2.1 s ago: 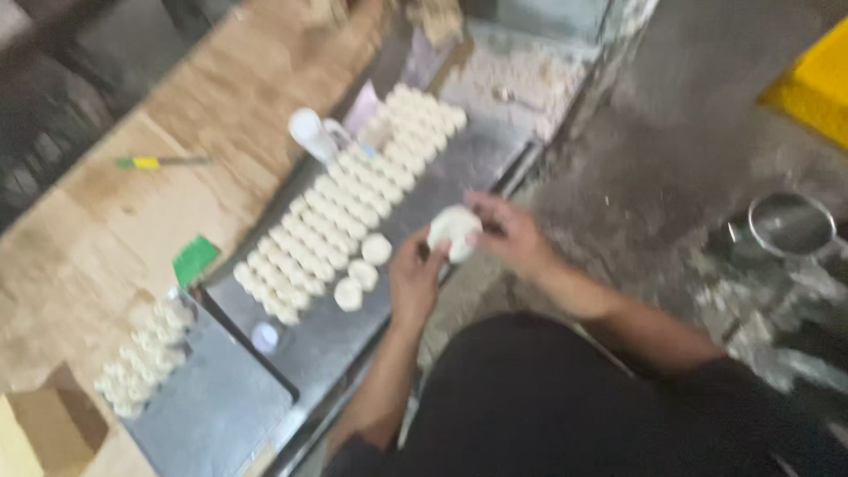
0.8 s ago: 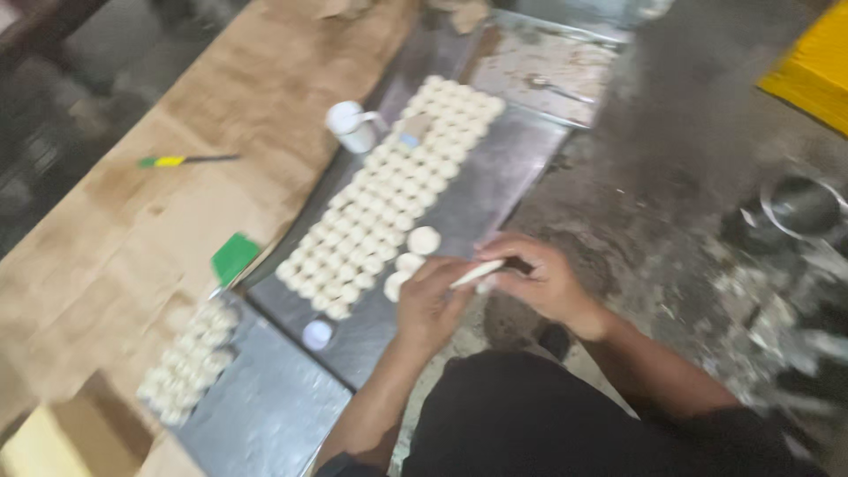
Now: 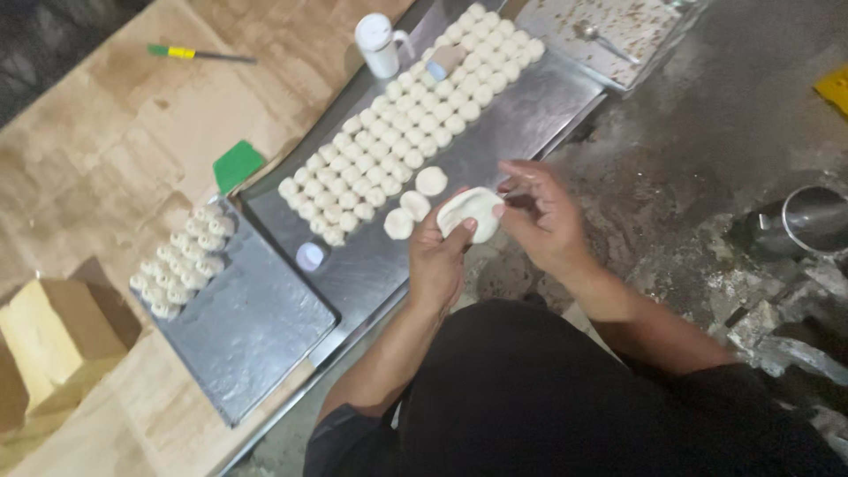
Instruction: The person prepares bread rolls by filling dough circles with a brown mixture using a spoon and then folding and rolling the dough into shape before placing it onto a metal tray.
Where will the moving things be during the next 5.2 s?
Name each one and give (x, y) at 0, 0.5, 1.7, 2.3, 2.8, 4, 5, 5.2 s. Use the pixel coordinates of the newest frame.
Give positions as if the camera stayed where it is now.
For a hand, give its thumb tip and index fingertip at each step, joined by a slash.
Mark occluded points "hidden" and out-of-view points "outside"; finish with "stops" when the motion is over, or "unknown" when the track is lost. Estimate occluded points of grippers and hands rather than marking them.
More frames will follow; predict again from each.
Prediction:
dough circle shaped into a filled bun: (470, 213) (602, 160) (452, 139) (507, 120) (510, 140) (530, 108) (569, 34) (567, 41)
metal spoon: (603, 42) (603, 42) (604, 37) (576, 51) outside (541, 45) (601, 5) (599, 5)
left hand: (478, 224)/(472, 193) (600, 170)/(589, 135) (458, 145)/(445, 134) (512, 111)/(492, 118) (506, 131)/(496, 143) (521, 100)/(512, 110) (579, 22)/(561, 28) (579, 30)/(563, 35)
right hand: (493, 212)/(498, 177) (627, 180)/(625, 163) (616, 55)/(620, 52) (604, 61)/(603, 56) (582, 8)/outside (562, 41)/(545, 41) outside outside

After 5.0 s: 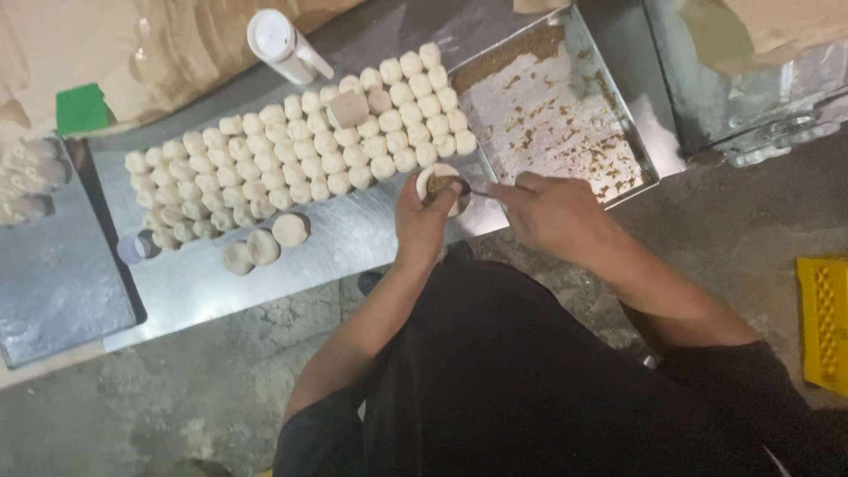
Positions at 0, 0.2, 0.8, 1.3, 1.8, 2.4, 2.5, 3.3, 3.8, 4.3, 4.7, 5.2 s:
dough circle shaped into a filled bun: (443, 189) (441, 192) (437, 198) (426, 239) (303, 318) (244, 393) (248, 398) (355, 313) (357, 292) (255, 362) (147, 449) (117, 469)
metal spoon: (470, 191) (465, 192) (569, 167) (583, 154) stops
left hand: (455, 184)/(442, 172) (456, 189)/(446, 178) (437, 197)/(437, 183) (417, 241)/(421, 209) (303, 326)/(309, 293) (235, 407)/(227, 381) (243, 418)/(231, 393) (352, 324)/(336, 295) (358, 291)/(321, 254) (262, 365)/(215, 339) (148, 450)/(87, 445) (125, 469)/(115, 460)
right hand: (509, 212)/(486, 188) (516, 217)/(492, 187) (583, 188)/(575, 170) (465, 246)/(453, 209) (336, 323)/(320, 303) (277, 385)/(260, 365) (286, 383)/(269, 364) (372, 315)/(355, 305) (380, 285)/(367, 277) (276, 357)/(258, 357) (172, 437)/(153, 438) (117, 470)/(101, 468)

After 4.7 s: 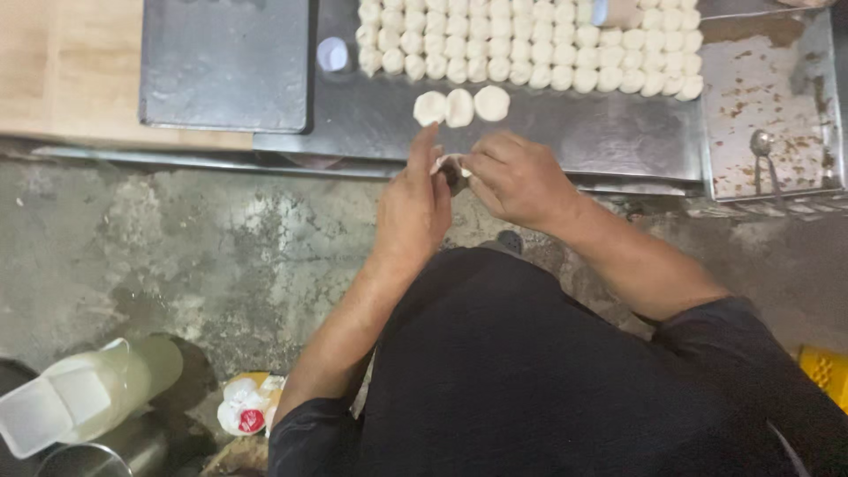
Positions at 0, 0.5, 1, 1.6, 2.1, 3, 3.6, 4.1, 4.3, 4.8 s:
dough circle shaped into a filled bun: (450, 170) (346, 193) (274, 149) (255, 83) (228, 42) (68, 31) (7, 36) outside outside outside
left hand: (441, 174)/(428, 119) (345, 200)/(336, 186) (273, 159)/(254, 147) (249, 91)/(242, 84) (223, 48)/(207, 15) outside/(55, 7) outside/(12, 19) outside outside outside
right hand: (469, 174)/(464, 161) (358, 191)/(348, 177) (290, 147)/(272, 135) (267, 89)/(251, 68) (241, 51)/(231, 35) (86, 41)/(82, 24) (21, 33)/(16, 14) outside outside outside

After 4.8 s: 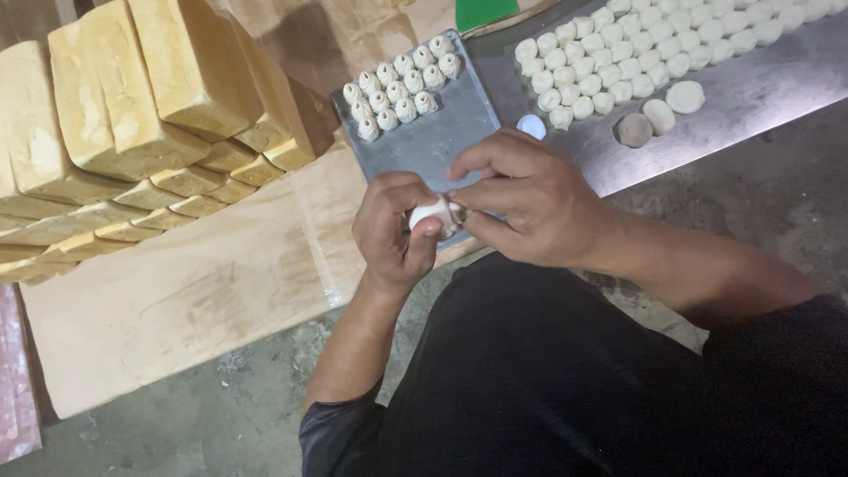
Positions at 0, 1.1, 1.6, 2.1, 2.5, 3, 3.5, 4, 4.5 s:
dough circle shaped into a filled bun: (435, 217) (426, 207) (426, 207) (431, 210) (434, 212) (419, 201) (407, 203) (429, 216) (408, 221)
left hand: (429, 215)/(419, 194) (454, 197)/(424, 185) (436, 213)/(417, 188) (432, 230)/(408, 187) (428, 264)/(406, 181) (450, 219)/(410, 174) (429, 227)/(398, 182) (434, 264)/(401, 191) (419, 204)/(405, 202)
right hand: (458, 216)/(453, 202) (453, 208)/(435, 181) (456, 208)/(458, 187) (456, 210)/(461, 195) (452, 214)/(446, 195) (445, 202)/(438, 184) (442, 204)/(426, 182) (449, 213)/(437, 199) (433, 218)/(429, 206)

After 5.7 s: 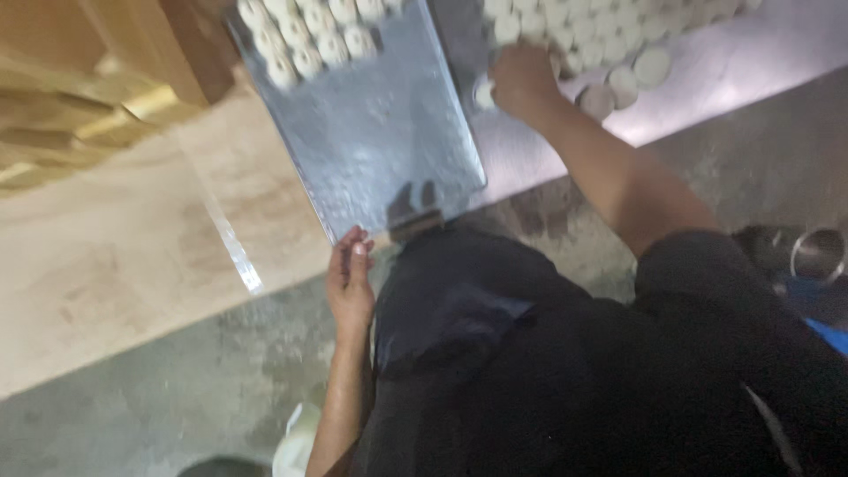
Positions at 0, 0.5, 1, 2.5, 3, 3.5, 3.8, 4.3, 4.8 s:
dough circle shaped into a filled bun: (488, 94) (504, 160) (540, 104) (416, 252) (442, 258) (489, 203) (524, 205) (360, 73) (370, 45)
small fluted paper liner: hidden (484, 157) hidden hidden (453, 238) (483, 192) hidden hidden hidden
left hand: (357, 248)/(356, 231) (468, 96)/(505, 107) (451, 97)/(446, 98) (402, 177)/(428, 189) (426, 185)/(453, 192) (443, 162)/(481, 150) (466, 160)/(497, 145) (324, 319)/(338, 301) (288, 267)/(309, 254)
right hand: (499, 90)/(501, 83) (507, 158)/(499, 142) (534, 106)/(534, 96) (430, 231)/(416, 220) (449, 229)/(439, 225) (567, 236)/(546, 151) (522, 208)/(514, 172) (371, 80)/(367, 56) (401, 110)/(405, 70)

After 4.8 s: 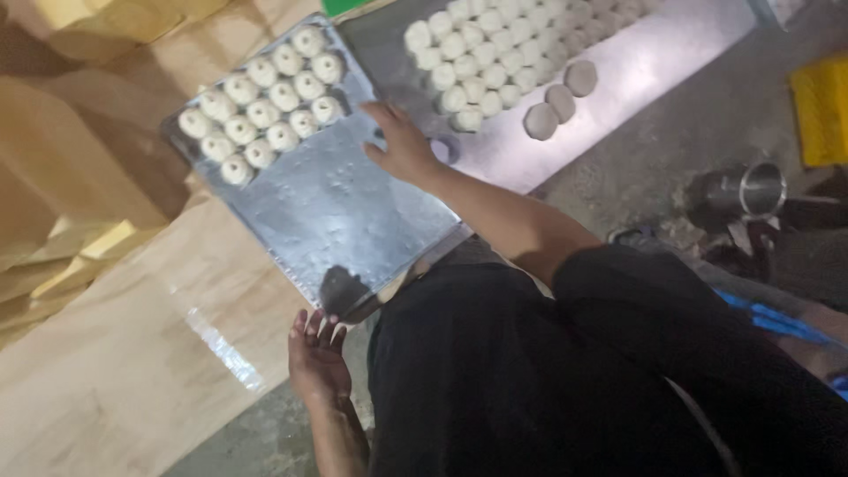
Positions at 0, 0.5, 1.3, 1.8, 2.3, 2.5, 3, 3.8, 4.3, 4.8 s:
flat dough circle: (580, 77) (580, 77) (580, 77) (580, 77) (580, 77) (580, 77) (581, 66) (582, 49) (587, 68) hidden
left hand: (290, 331)/(303, 310) (343, 263)/(344, 247) (483, 204)/(464, 195) (475, 217)/(459, 206) (463, 210)/(444, 201) (495, 185)/(474, 173) (504, 186)/(488, 174) (625, 127)/(622, 88) (525, 240)/(508, 198) (402, 339)/(363, 310)
right hand: (371, 143)/(369, 103) (549, 129)/(597, 92) (581, 63)/(609, 16) (588, 74)/(620, 23) (546, 106)/(546, 55) (562, 108)/(565, 62) (566, 103)/(563, 60) (571, 44)/(571, 19) (579, 55)/(577, 37) (611, 90)/(611, 74)

